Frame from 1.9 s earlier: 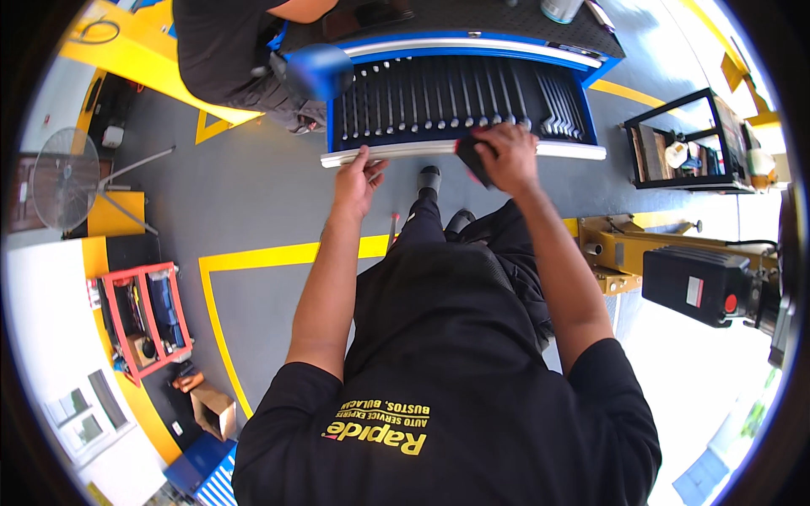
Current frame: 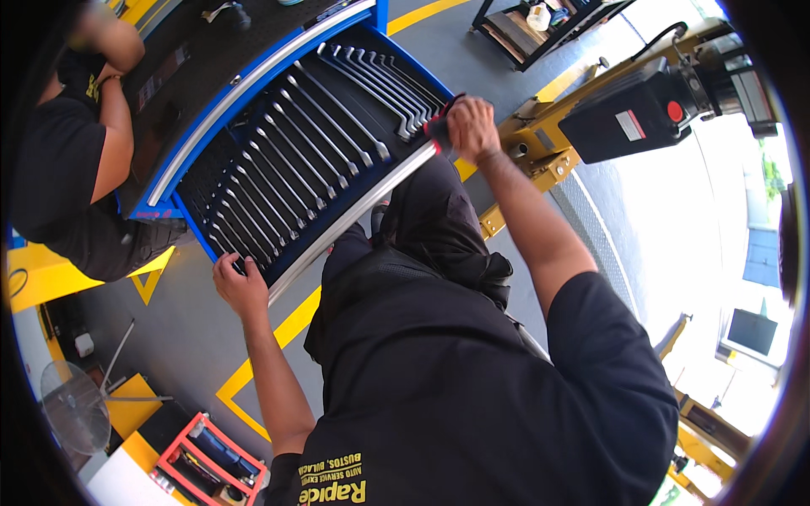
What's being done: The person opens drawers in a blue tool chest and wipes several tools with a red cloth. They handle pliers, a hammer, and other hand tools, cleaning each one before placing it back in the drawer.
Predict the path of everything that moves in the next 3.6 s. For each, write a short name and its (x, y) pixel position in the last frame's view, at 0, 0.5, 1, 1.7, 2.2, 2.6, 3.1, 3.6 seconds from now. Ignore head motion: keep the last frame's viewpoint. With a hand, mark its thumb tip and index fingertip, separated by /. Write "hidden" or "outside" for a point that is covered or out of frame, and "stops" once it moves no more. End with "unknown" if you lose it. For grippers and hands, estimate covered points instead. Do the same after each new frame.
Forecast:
red and black cloth: (442, 128) (457, 129) (465, 117) (502, 219) (491, 232) (494, 223) (396, 84) (430, 82)
blue drawer of wrenches: (310, 158) (315, 146) (318, 141) (294, 117) (281, 114) stops
blue drawer of sockets and ratchets: (247, 96) (247, 96) (247, 96) (247, 96) (247, 96) (252, 88) (261, 123) (284, 141)
left hand: (247, 260)/(235, 257) (245, 254)/(235, 253) (242, 250)/(237, 252) (214, 166)/(207, 169) (201, 148)/(216, 148) (188, 145)/(188, 141) (217, 196)/(232, 200) (231, 248)/(229, 263)
right hand: (449, 120)/(449, 112) (482, 110)/(484, 104) (482, 104)/(476, 103) (514, 204)/(505, 205) (494, 217)/(488, 225) (495, 213)/(495, 213) (402, 76)/(402, 55) (430, 91)/(435, 70)

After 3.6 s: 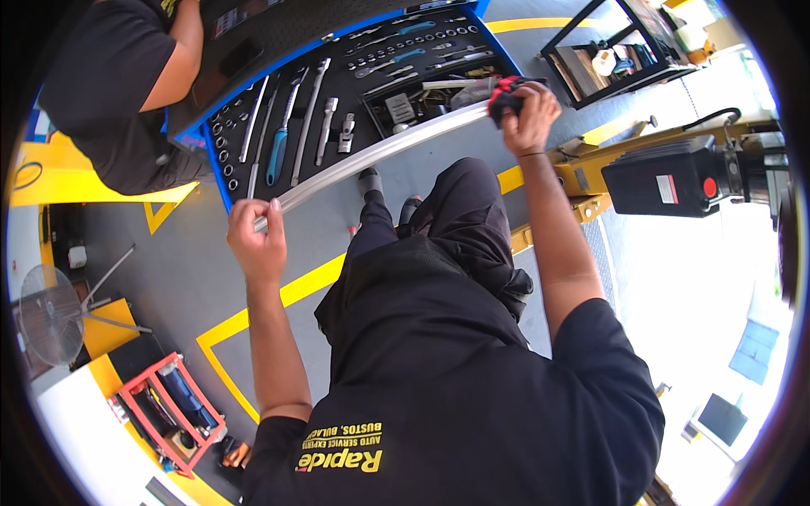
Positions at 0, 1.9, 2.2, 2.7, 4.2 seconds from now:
red and black cloth: (506, 100) (471, 198) (466, 184) (470, 178) (443, 189)
blue drawer of sockets and ratchets: (361, 111) (349, 80) (337, 69) stops
blue drawer with hammer, pliers and screwdrivers: (393, 85) (393, 85) (393, 85) (348, 85) (361, 161)
left hand: (278, 199)/(271, 214) (252, 135)/(258, 127) (261, 133)/(263, 130) (281, 140)/(286, 142) (336, 234)/(325, 230)
right hand: (504, 108)/(515, 90) (478, 179)/(473, 177) (475, 161)/(470, 160) (477, 153)/(471, 151) (446, 187)/(446, 176)

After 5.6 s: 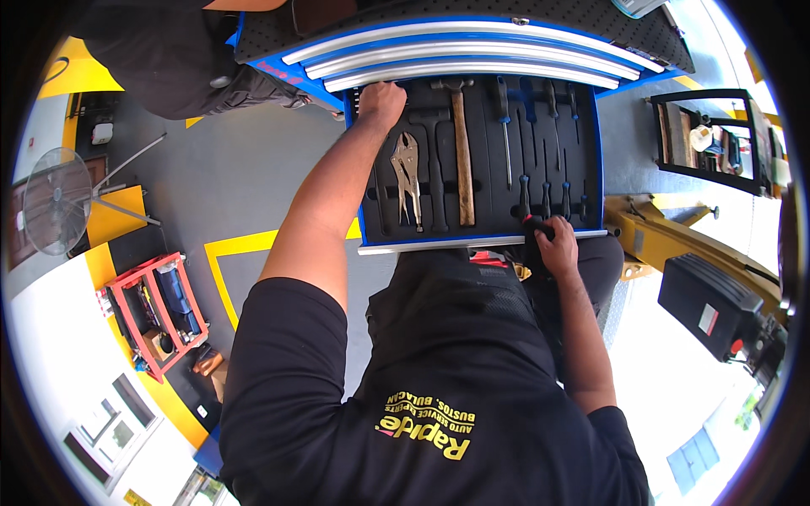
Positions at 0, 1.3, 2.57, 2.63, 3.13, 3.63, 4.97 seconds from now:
red and black cloth: (535, 238) (524, 223) (519, 270) (519, 270) (524, 265) (579, 237) (576, 265)
punch and chisel set in black holder: (392, 97) (492, 267) (507, 285) (506, 283) (502, 311) (517, 334) (521, 338)
left hand: (391, 102)/(388, 102) (470, 243)/(478, 232) (499, 292)/(487, 273) (499, 292)/(485, 282) (496, 304)/(483, 298) (499, 328)/(484, 323) (508, 330)/(486, 319)
right hand: (540, 232)/(547, 226) (533, 214)/(513, 199) (524, 257)/(516, 241) (524, 256)/(516, 242) (529, 255)/(521, 240) (554, 234)/(561, 213) (616, 250)/(587, 231)

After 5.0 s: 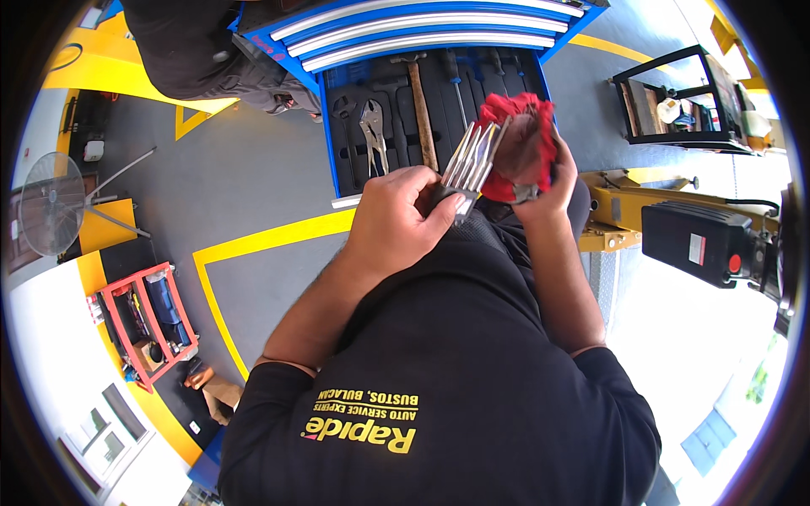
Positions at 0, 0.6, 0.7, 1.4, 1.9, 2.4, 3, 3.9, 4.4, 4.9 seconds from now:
red and black cloth: (516, 148) (490, 161) (485, 159) (488, 143) (477, 170) (476, 173) (475, 171) (472, 150) (476, 149) (480, 166)
punch and chisel set in black holder: (463, 180) (469, 179) (467, 181) (397, 151) (352, 83) (354, 76) (348, 76) stops
left hand: (458, 198)/(435, 192) (438, 199)/(417, 182) (459, 214)/(437, 196) (371, 147)/(373, 154) (334, 81)/(338, 88) (360, 93)/(336, 75) (383, 107)/(357, 82) (362, 160)/(352, 150) (368, 146)/(356, 141) (387, 141)/(364, 144)
right hand: (551, 130)/(516, 112) (504, 162)/(472, 141) (490, 156)/(471, 144) (491, 141)/(493, 143) (473, 173)/(479, 169) (475, 177)/(481, 174) (475, 177)/(482, 171) (472, 160)/(483, 143) (477, 158)/(483, 147) (479, 170)/(484, 164)

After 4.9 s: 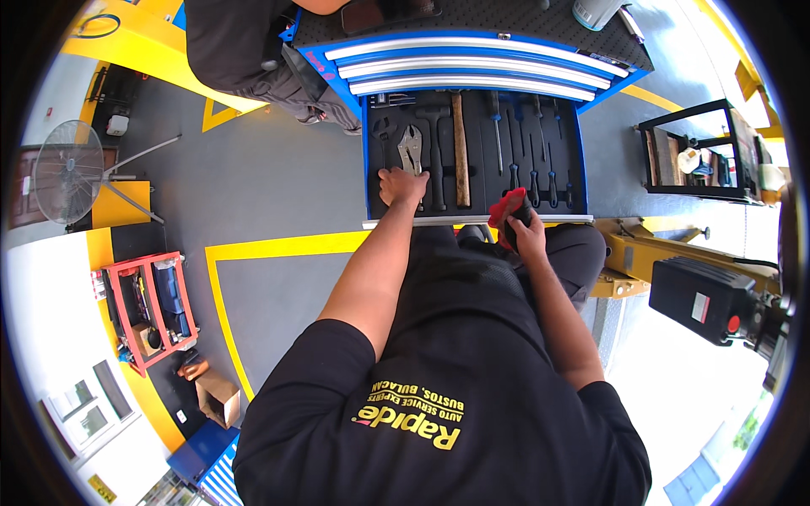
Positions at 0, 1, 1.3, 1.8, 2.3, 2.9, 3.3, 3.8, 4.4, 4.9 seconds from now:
red and black cloth: (510, 213) (503, 215) (502, 216) (498, 223) (489, 227) (483, 201) (500, 202) (556, 168) (613, 182) (584, 168)
silver locking pliers: (411, 158) (400, 180) (410, 184) (401, 178) (398, 210) (463, 279) (498, 234) (532, 249) (555, 249) (578, 244)
left hand: (423, 175)/(399, 175) (401, 203)/(394, 185) (420, 204)/(413, 174) (408, 189)/(409, 180) (391, 170)/(407, 169) (479, 287)/(486, 257) (484, 271)/(478, 266) (508, 291)/(503, 264) (498, 260)/(489, 225) (494, 239)/(498, 193)
right hand: (509, 216)/(514, 210) (503, 219)/(508, 214) (499, 222)/(504, 213) (499, 227)/(504, 219) (491, 234)/(495, 224) (494, 203)/(473, 185) (502, 206)/(498, 173) (579, 136)/(536, 118) (632, 183)/(615, 135) (594, 149)/(571, 133)

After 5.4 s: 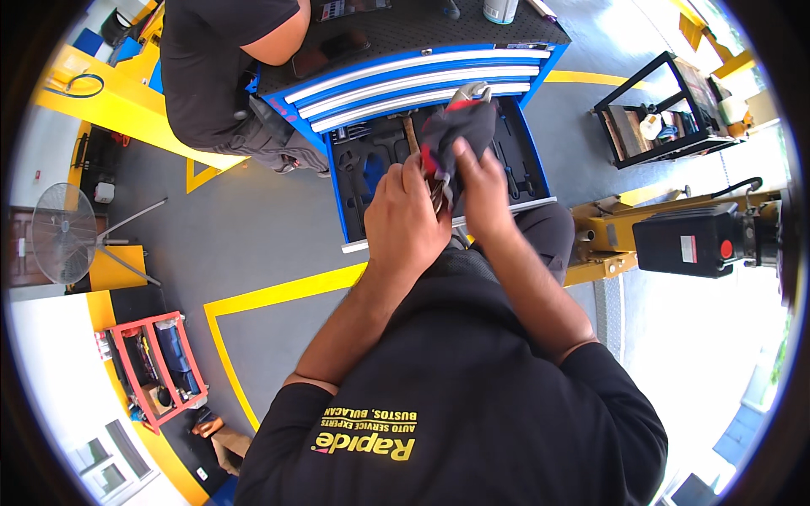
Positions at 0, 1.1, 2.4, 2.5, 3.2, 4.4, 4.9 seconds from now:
red and black cloth: (456, 139) (466, 129) (434, 165) (432, 166) (409, 228) (420, 160) (466, 175)
silver locking pliers: (445, 171) (432, 172) (421, 176) (420, 175) (387, 164) (404, 202) (415, 196)
left hand: (438, 199)/(421, 157) (429, 225)/(414, 171) (431, 237)/(409, 189) (432, 237)/(407, 188) (401, 193)/(405, 183) (431, 227)/(436, 224) (434, 252)/(434, 241)
right hand: (456, 141)/(446, 136) (448, 128)/(448, 117) (429, 169)/(435, 168) (428, 167)/(434, 166) (408, 223)/(413, 191) (432, 135)/(416, 139) (470, 159)/(446, 148)

